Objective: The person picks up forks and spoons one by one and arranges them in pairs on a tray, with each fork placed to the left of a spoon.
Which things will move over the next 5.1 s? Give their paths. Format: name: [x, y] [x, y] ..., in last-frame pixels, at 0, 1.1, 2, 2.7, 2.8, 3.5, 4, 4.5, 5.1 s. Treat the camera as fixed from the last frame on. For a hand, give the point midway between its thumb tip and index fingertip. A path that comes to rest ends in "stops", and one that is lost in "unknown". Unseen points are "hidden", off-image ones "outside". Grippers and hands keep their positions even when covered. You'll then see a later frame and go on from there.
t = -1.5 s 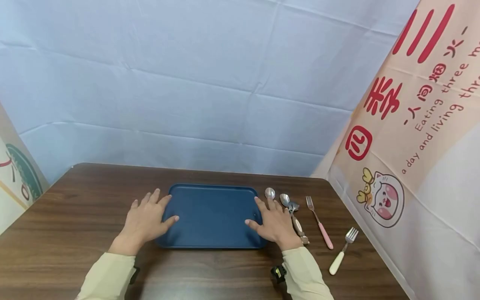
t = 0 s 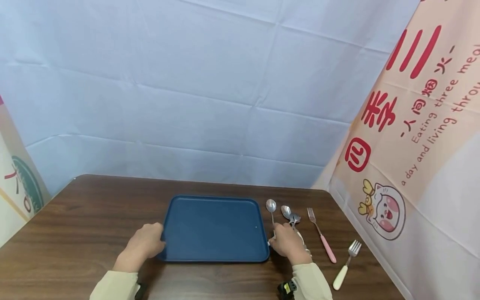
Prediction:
fork with light blue handle: hidden [288, 237] [288, 237] [292, 230] [291, 229] [289, 224] [287, 224] [280, 222] [262, 223]
right hand: [277, 234] [288, 242] [289, 240] [294, 234] [295, 233] [296, 234] [295, 231] [289, 231] [269, 232]

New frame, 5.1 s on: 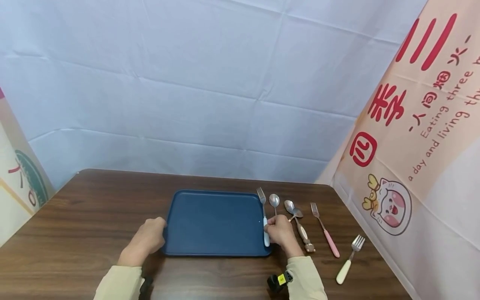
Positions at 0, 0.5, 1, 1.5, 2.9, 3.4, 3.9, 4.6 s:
fork with light blue handle: [265, 218] [251, 219] [237, 220] [223, 221] [188, 224] [183, 224] [180, 222] [179, 222]
right hand: [272, 226] [257, 228] [243, 229] [228, 230] [193, 232] [188, 232] [187, 233] [183, 229]

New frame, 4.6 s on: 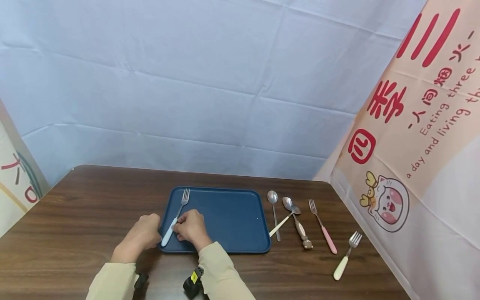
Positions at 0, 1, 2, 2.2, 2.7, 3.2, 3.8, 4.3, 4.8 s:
right hand: [181, 225] [180, 224] [186, 225] [191, 223] [211, 220] [229, 220] [250, 218] [266, 216] [280, 225]

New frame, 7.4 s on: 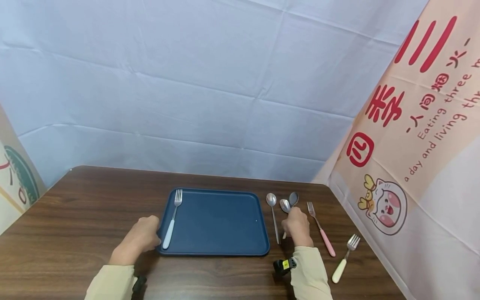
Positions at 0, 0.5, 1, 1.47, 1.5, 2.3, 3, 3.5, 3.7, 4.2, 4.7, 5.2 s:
spoon with cream handle: [289, 216] [287, 216] [279, 215] [268, 213] [268, 213] [248, 215] [230, 216] [220, 217] [214, 217] [203, 218] [195, 219] [193, 219]
right hand: [294, 221] [293, 222] [284, 221] [276, 216] [275, 216] [255, 218] [236, 219] [225, 221] [220, 221] [209, 222] [201, 222] [198, 221]

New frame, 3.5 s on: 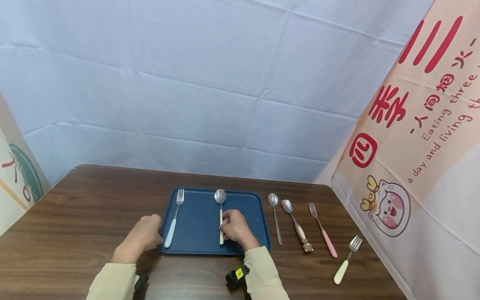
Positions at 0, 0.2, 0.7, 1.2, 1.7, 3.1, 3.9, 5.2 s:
spoon with cream handle: [221, 217] [215, 216] [205, 218] [197, 219] [194, 218] [189, 218] stops
right hand: [227, 220] [222, 221] [210, 222] [203, 221] [200, 220] [194, 224] [192, 223] [197, 228]

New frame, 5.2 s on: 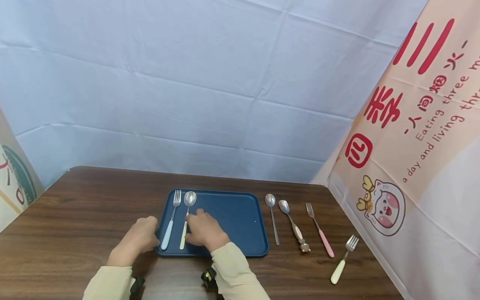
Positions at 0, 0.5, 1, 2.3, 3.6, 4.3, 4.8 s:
right hand: [194, 229] [210, 225] [223, 224] [253, 220] [285, 224] [305, 228] [317, 228]

